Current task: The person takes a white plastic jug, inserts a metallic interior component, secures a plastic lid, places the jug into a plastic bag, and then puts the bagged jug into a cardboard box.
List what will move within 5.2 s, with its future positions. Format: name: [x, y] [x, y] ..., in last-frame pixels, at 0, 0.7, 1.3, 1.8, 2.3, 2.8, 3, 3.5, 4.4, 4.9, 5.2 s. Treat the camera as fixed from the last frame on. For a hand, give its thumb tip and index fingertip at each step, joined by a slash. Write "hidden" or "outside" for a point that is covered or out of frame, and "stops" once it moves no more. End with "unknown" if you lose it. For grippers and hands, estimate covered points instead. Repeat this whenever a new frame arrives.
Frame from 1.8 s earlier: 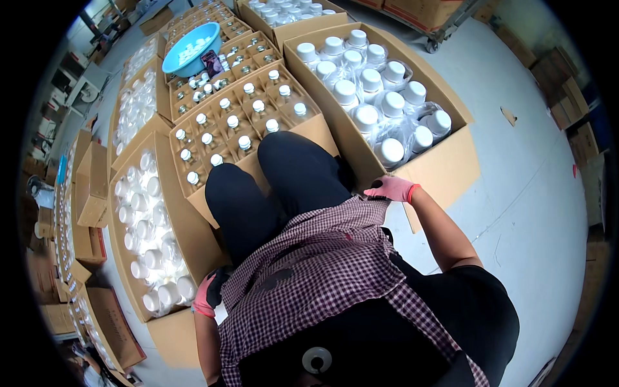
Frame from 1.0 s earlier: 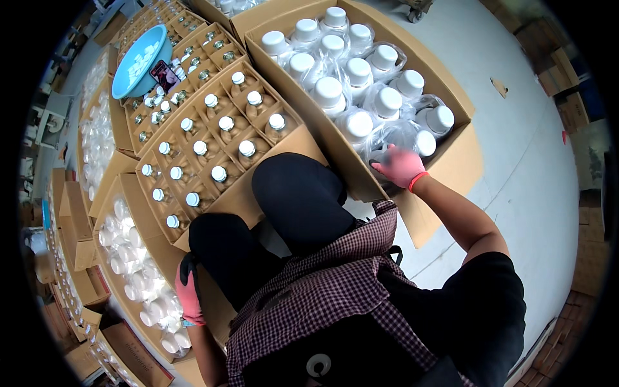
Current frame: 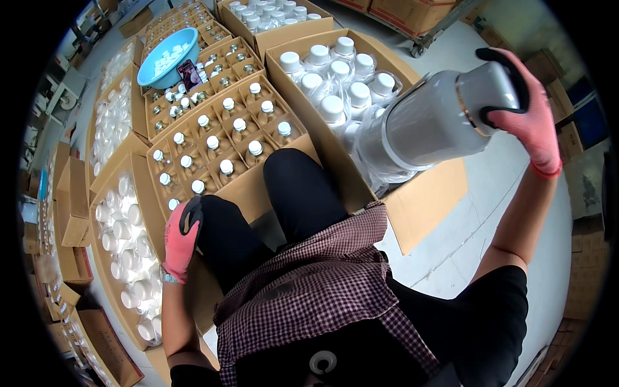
white plastic jug: [440, 118] [234, 206] [234, 201] [236, 202] [235, 201] [234, 210] [229, 211] [247, 208] [232, 215] [250, 233] [234, 202]
white ring-shaped base lid: hidden [211, 157] [202, 156] [210, 156] [210, 156] [196, 172] [194, 170] [221, 158] [197, 175] [190, 179] [208, 169]
left hand: [199, 224]/[196, 203] [166, 168]/[184, 161] [198, 182]/[188, 164] [136, 183]/[134, 158] [152, 154]/[170, 124] [175, 162]/[191, 155] [173, 179]/[180, 164] [231, 185]/[208, 152] [177, 180]/[181, 167] [196, 164]/[196, 156] [188, 183]/[182, 158]
right hand: [494, 110]/[488, 55] [265, 238]/[266, 179] [212, 168]/[204, 154] [250, 96]/[220, 106] [252, 104]/[239, 86] [199, 168]/[202, 160] [199, 141]/[194, 141] [198, 119]/[177, 148] [201, 142]/[201, 153] [179, 198]/[189, 162] [201, 153]/[200, 147]

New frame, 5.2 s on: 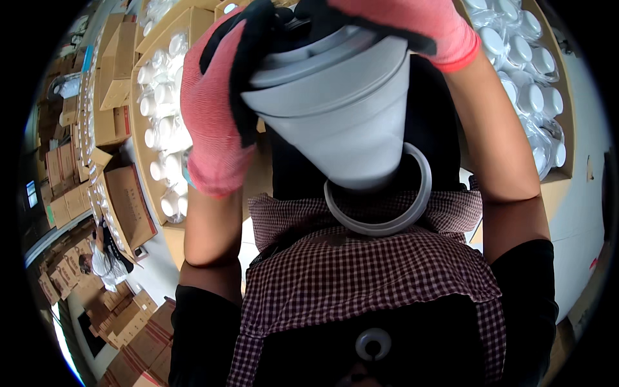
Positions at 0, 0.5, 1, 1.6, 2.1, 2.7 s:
white plastic jug: [343, 121] [331, 126] [352, 131] [331, 130] [389, 161] [365, 121]
white ring-shaped base lid: [309, 44] [312, 41] [361, 33] [312, 29] [432, 45] [355, 30]
left hand: [261, 58]/[259, 14] [281, 0]/[311, 20] [318, 31]/[305, 14] outside [428, 73]/[407, 19] [321, 72]/[315, 36]
right hand: [308, 10]/[303, 1] [342, 24]/[341, 10] outside/[357, 8] [321, 67]/[320, 23] outside outside/[374, 8]

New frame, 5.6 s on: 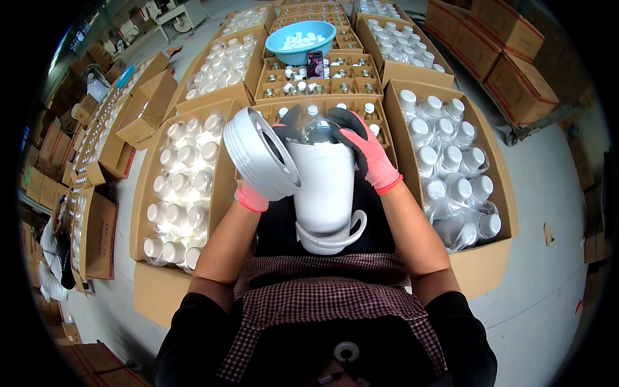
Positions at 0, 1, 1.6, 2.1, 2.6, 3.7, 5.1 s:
white ring-shaped base lid: [263, 153] [324, 131] [325, 130] [324, 131] [321, 126] [322, 129] [313, 134]
metallic flask liner: [315, 132] [328, 150] hidden hidden hidden hidden hidden
left hand: [265, 145]/[278, 128] [307, 147]/[305, 108] [293, 151]/[303, 131] [295, 158]/[301, 136] [294, 123]/[304, 115] [287, 106]/[304, 118] [301, 130]/[305, 130]
right hand: [339, 135]/[333, 111] [350, 138]/[342, 114] [345, 160]/[344, 127] [349, 162]/[343, 134] [357, 117]/[344, 109] [355, 130]/[347, 119] [317, 153]/[328, 135]

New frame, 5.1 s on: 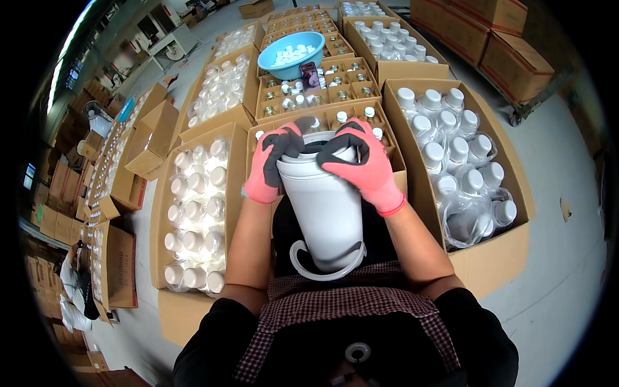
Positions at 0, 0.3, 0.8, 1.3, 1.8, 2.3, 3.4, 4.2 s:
white plastic jug: [325, 208] [339, 205] [325, 208] [349, 281] [378, 216] [373, 214] [351, 246] [352, 249]
white ring-shaped base lid: [315, 149] [333, 146] [309, 152] [345, 270] [397, 181] [387, 172] [376, 235] [369, 248]
left hand: [303, 147]/[308, 145] [310, 146]/[315, 148] [265, 136]/[301, 128] [351, 185]/[376, 192] [357, 252]/[345, 208] [369, 258]/[348, 209] [328, 261]/[341, 216] [314, 260]/[325, 218]
right hand: [321, 168]/[329, 149] [364, 149]/[351, 141] [341, 177]/[327, 148] [370, 320]/[302, 275] [387, 203]/[379, 140] [360, 167]/[368, 136] [387, 277]/[329, 204] [385, 252]/[370, 231]

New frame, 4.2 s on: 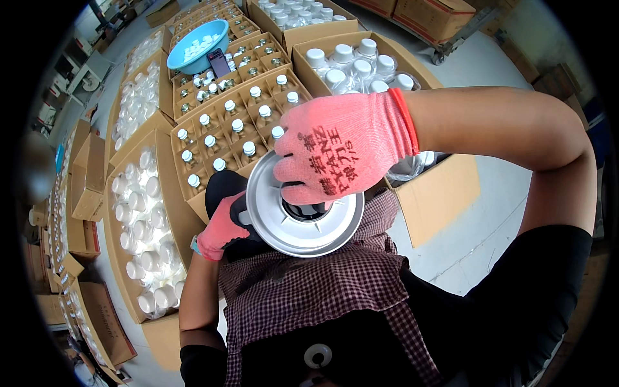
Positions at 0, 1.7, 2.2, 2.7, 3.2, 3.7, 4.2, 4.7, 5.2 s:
white plastic jug: [295, 213] [270, 179] [278, 173] [262, 177] [231, 168] [228, 132] [274, 98] [294, 22] [285, 18]
white ring-shaped base lid: [305, 201] [254, 136] [268, 133] [242, 133] [192, 124] hidden hidden hidden hidden
clear plastic bag: [406, 168] [260, 81] [262, 120] [256, 161] [214, 143] [198, 129] [263, 93] [293, 20] [284, 17]
left hand: [258, 234]/[258, 191] [202, 118]/[203, 111] [248, 221]/[254, 203] [235, 248]/[236, 230] [243, 221]/[228, 201] [200, 161]/[203, 147] [274, 201]/[267, 180] [247, 206]/[236, 187] [253, 186]/[239, 170]
right hand: [318, 197]/[295, 180] [274, 86]/[270, 87] [316, 148]/[303, 134] [314, 195]/[306, 184] [299, 199]/[294, 185] [318, 182]/[297, 165] [326, 124]/[308, 123] [307, 25]/[301, 29] [306, 30]/[305, 32]

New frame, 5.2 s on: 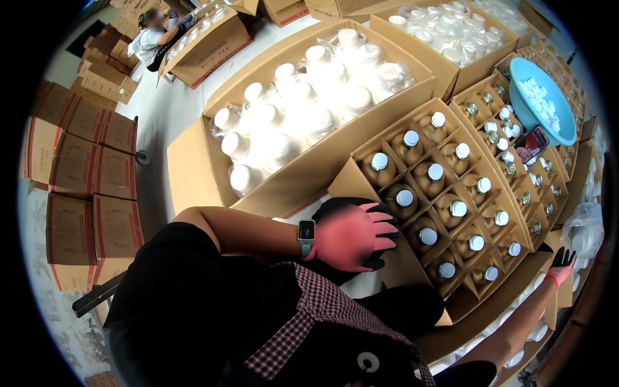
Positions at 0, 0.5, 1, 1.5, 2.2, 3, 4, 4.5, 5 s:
cream plastic jug: [246, 178] [258, 171] [262, 167] [116, 145] outside [353, 305] [340, 336] stops
beige ring-shaped base lid: hidden hidden hidden hidden hidden [410, 273] [481, 191] [457, 188] [457, 191]
left hand: [372, 265]/[393, 246] [265, 174]/[261, 150] [263, 182]/[269, 150] [62, 170]/[60, 100] [374, 273]/[399, 208] [415, 246]/[431, 250] [457, 181]/[473, 175] [436, 195]/[443, 176] [440, 199]/[447, 181]
right hand: [573, 263]/[571, 258] [446, 380]/[466, 373] [417, 376]/[444, 369] [392, 326]/[422, 305] unknown

